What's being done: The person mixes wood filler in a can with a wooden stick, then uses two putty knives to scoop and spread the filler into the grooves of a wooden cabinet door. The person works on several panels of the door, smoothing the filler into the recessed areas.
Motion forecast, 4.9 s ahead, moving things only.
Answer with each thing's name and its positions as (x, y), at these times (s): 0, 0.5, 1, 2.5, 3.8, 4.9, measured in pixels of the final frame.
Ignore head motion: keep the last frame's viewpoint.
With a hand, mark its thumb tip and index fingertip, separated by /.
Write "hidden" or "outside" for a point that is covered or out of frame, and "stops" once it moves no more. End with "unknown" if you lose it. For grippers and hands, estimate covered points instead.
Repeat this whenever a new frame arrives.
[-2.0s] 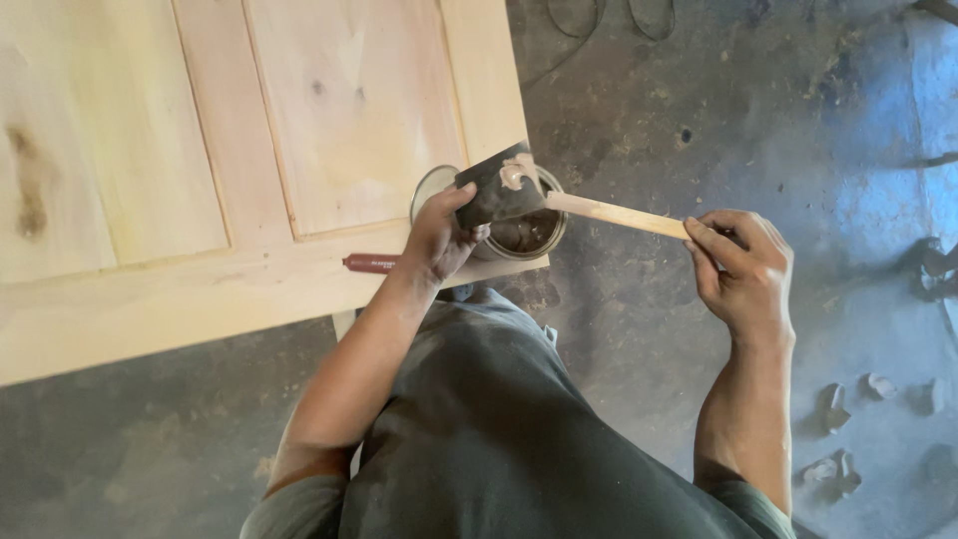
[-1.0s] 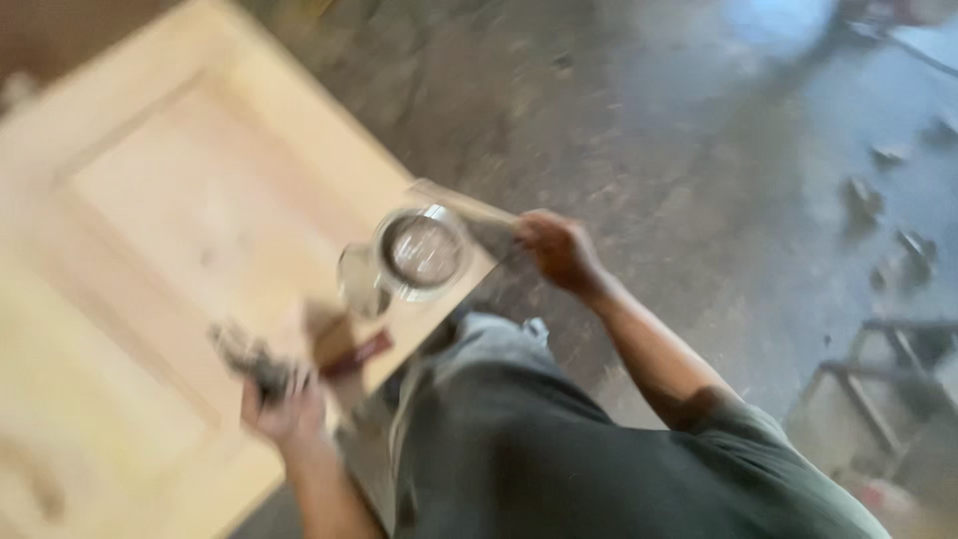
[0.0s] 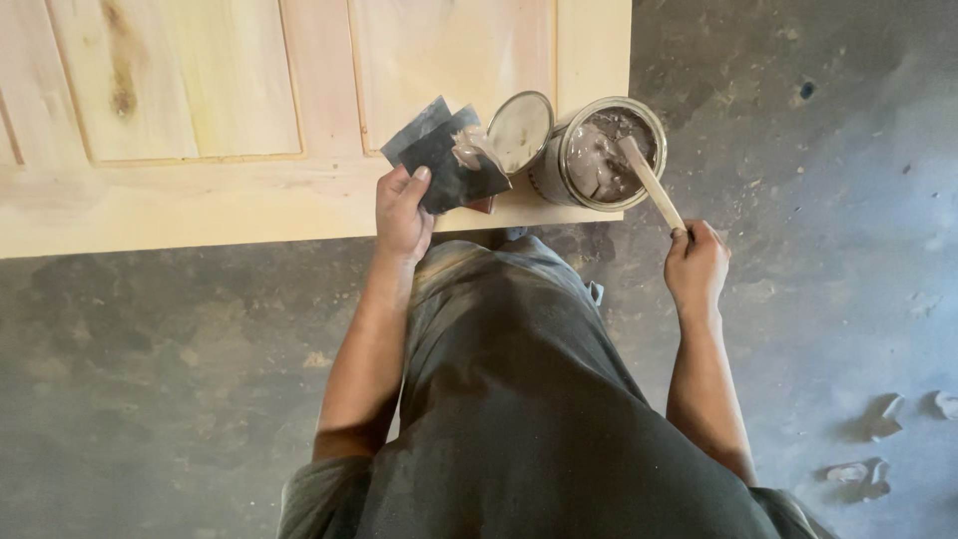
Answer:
wooden stirring stick: (654, 187) (583, 205) (468, 22) (689, 35) (591, 105) (616, 152)
round metal can lid: (518, 132) (518, 132) (513, 137) (625, 133) (592, 151) (609, 153)
metal putty scraper with filler blob: (455, 162) (408, 165) (350, 214) (394, 201) (422, 193) (455, 209)
plain dark metal putty scraper: (415, 132) (371, 146) (312, 201) (362, 185) (405, 166) (425, 186)
left hand: (425, 171)/(439, 158) (381, 175)/(393, 167) (327, 229)/(335, 218) (369, 210)/(379, 201) (399, 191)/(410, 195) (427, 209)/(436, 207)
right hand: (680, 229)/(681, 229) (566, 222)/(573, 222) (507, 56)/(513, 58) (682, 97)/(686, 91) (595, 146)/(615, 135) (522, 198)/(515, 191)

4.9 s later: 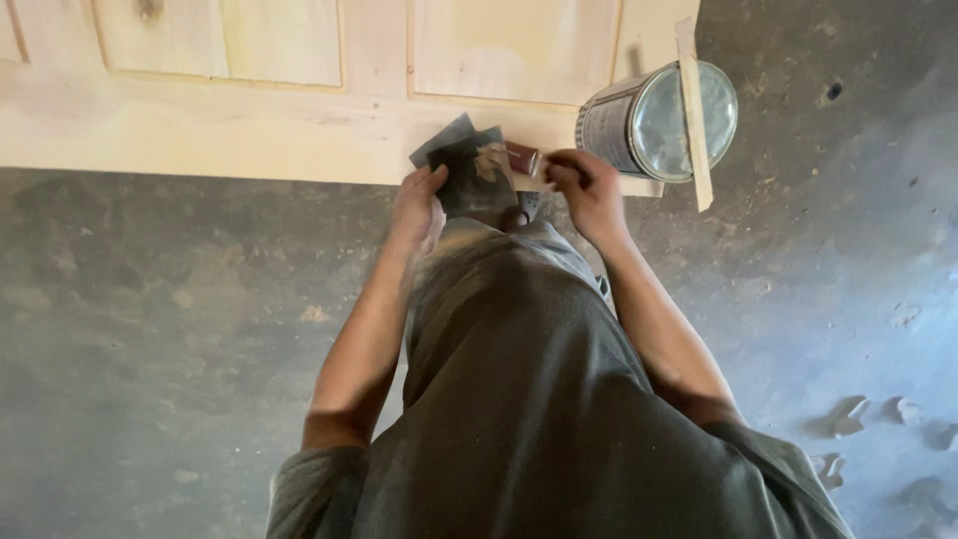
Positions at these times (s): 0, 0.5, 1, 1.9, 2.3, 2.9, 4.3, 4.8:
red hardener tube: (519, 157) (519, 157) (519, 157) (519, 157) (519, 157) (519, 157) (517, 123) (499, 170)
metal putty scraper with filler blob: (474, 174) (462, 215) (405, 205) (392, 193) (382, 159) (390, 113) (461, 97) (461, 97)
plain dark metal putty scraper: (442, 142) (444, 171) (535, 151) (563, 233) (571, 231) (574, 229) (586, 184) (606, 196)
left hand: (441, 170)/(452, 169) (440, 195)/(447, 188) (392, 195)/(407, 186) (376, 211)/(367, 193) (361, 183)/(348, 160) (363, 122)/(349, 97) (522, 146)/(530, 105) (510, 189)/(520, 158)
right hand: (558, 169)/(550, 159) (470, 161)/(459, 146) (546, 137)/(538, 132) (573, 231)/(572, 223) (582, 227)/(577, 220) (586, 228)/(585, 222) (603, 167)/(597, 146) (612, 190)/(614, 166)

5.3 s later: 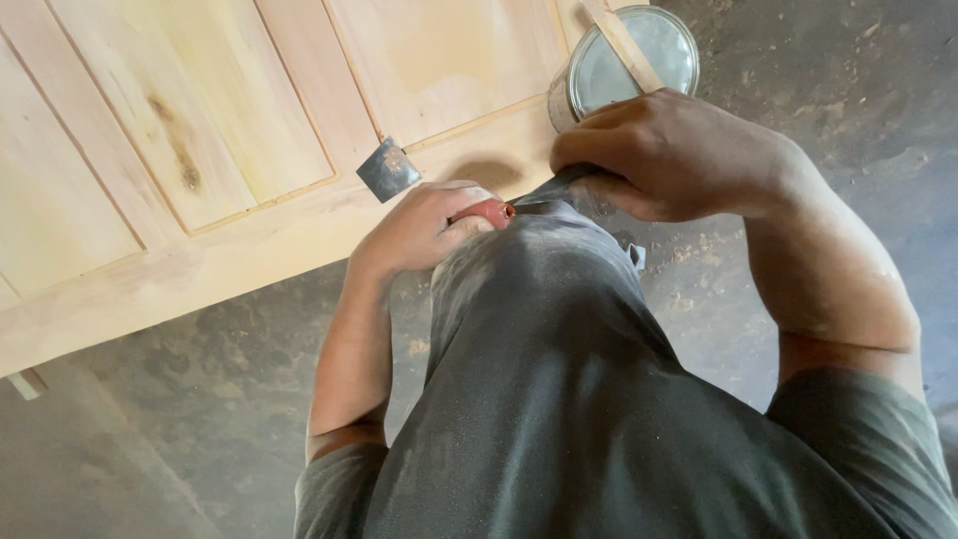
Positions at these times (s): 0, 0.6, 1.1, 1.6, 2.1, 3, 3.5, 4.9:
red hardener tube: (479, 214) (481, 228) (485, 235) (486, 219) (477, 211) (502, 152) (528, 169) (500, 181)
plain dark metal putty scraper: (551, 190) (531, 210) (533, 202) (569, 178) (568, 185) (575, 186) (594, 187) (575, 201)
left hand: (488, 227)/(498, 222) (493, 233)/(500, 235) (498, 240)/(503, 235) (494, 224)/(498, 223) (478, 220)/(477, 214) (501, 160)/(500, 141) (538, 182)/(541, 159) (511, 176)/(518, 164)
right hand: (581, 185)/(566, 167) (539, 227)/(541, 200) (546, 199)/(556, 190) (549, 182)/(543, 164) (559, 169)/(541, 158) (583, 172)/(584, 148) (595, 179)/(601, 153) (581, 184)/(567, 164)

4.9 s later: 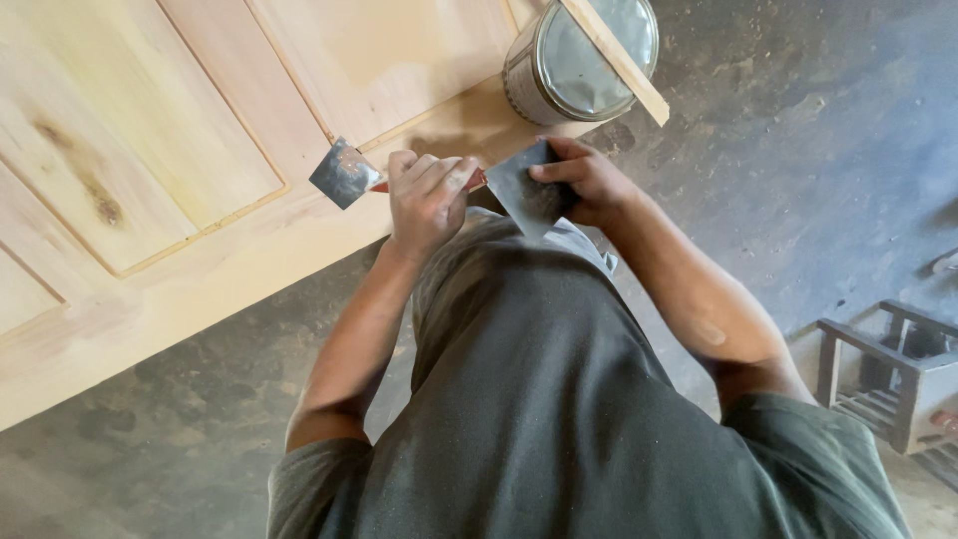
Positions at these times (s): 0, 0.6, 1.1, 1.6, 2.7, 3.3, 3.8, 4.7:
red hardener tube: (457, 180) (452, 140) (443, 156) (443, 156) (443, 156) (443, 156) hidden hidden
metal putty scraper with filler blob: (344, 174) (344, 174) (338, 167) (368, 176) outside outside outside outside
plain dark metal putty scraper: (531, 189) (542, 193) (550, 198) (521, 199) (797, 249) outside outside hidden
left hand: (466, 172)/(472, 159) (452, 147)/(446, 118) (339, 183)/(325, 155) (351, 197)/(314, 156) (693, 151)/(715, 109) (906, 165)/(914, 166) outside outside
right hand: (535, 171)/(518, 152) (550, 177)/(541, 160) (559, 185)/(553, 169) (529, 184)/(522, 170) (811, 246)/(817, 225) outside outside outside

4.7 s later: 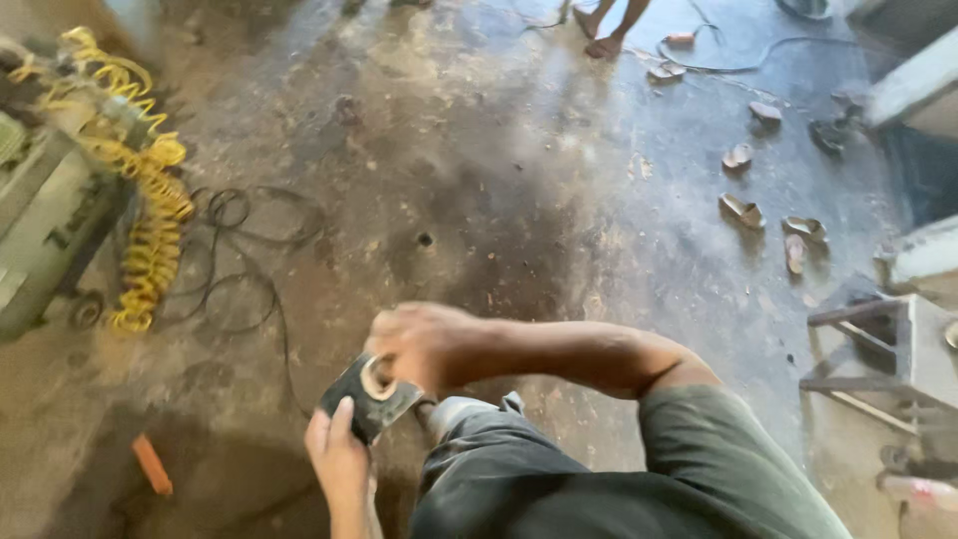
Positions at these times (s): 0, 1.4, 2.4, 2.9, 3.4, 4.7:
metal putty scraper with filler blob: (370, 397) (67, 287) outside outside outside outside
left hand: (343, 400)/(350, 387) (13, 324)/(21, 320) outside outside outside outside
right hand: (409, 394)/(397, 377) outside outside outside outside outside

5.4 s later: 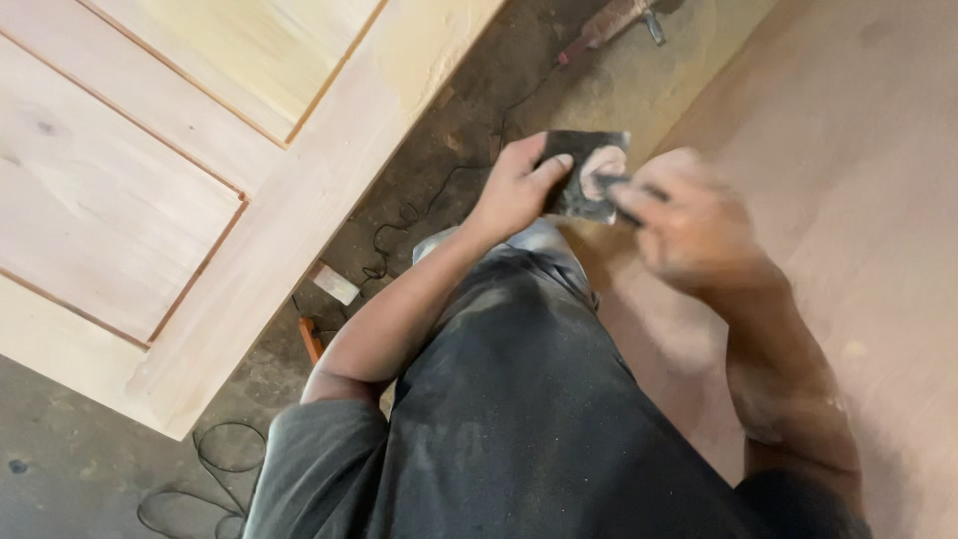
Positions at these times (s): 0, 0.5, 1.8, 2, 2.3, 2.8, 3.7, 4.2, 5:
metal putty scraper with filler blob: (584, 175) (554, 14) outside outside outside outside outside outside outside
plain dark metal putty scraper: (626, 196) outside outside outside outside outside outside outside outside
left hand: (565, 162)/(579, 152) (534, 8)/(546, 1) outside outside outside outside outside outside outside
right hand: (660, 211)/(628, 191) outside outside outside outside outside outside outside outside

